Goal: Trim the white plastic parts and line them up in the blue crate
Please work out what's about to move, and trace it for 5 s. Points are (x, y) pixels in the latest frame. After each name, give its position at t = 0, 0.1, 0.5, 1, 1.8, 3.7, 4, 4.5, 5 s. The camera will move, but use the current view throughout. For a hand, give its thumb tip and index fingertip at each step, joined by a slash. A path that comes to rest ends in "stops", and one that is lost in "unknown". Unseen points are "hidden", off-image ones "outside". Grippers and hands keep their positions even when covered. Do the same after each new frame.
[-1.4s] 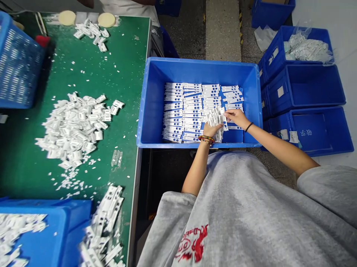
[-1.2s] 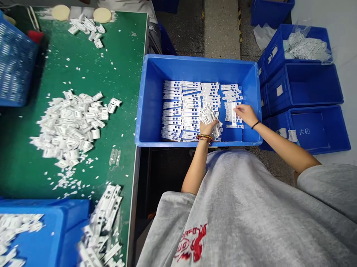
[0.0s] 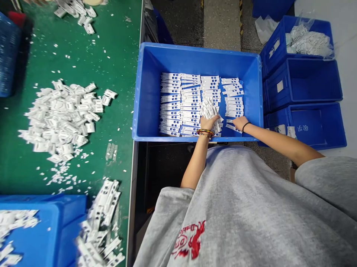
bunch of white plastic parts: (211, 113) (211, 113) (211, 113) (218, 116) (207, 118) (207, 120) (207, 119) (207, 120) (210, 118)
small stack of white plastic strips: hidden hidden hidden (226, 112) (234, 110) (234, 123) (233, 126) (235, 128) hidden
left hand: (220, 117)/(215, 112) (220, 117)/(215, 112) (220, 117)/(216, 114) (226, 122)/(223, 117) (212, 111)/(211, 114) (209, 113)/(207, 114) (208, 113)/(207, 113) (210, 113)/(208, 115) (219, 115)/(213, 113)
right hand: (233, 128)/(234, 125) (234, 127)/(235, 123) (231, 128)/(232, 124) (223, 106)/(220, 109) (231, 103)/(228, 107) (234, 127)/(234, 126) (217, 135)/(226, 135) (229, 133)/(233, 132) (215, 119)/(216, 123)

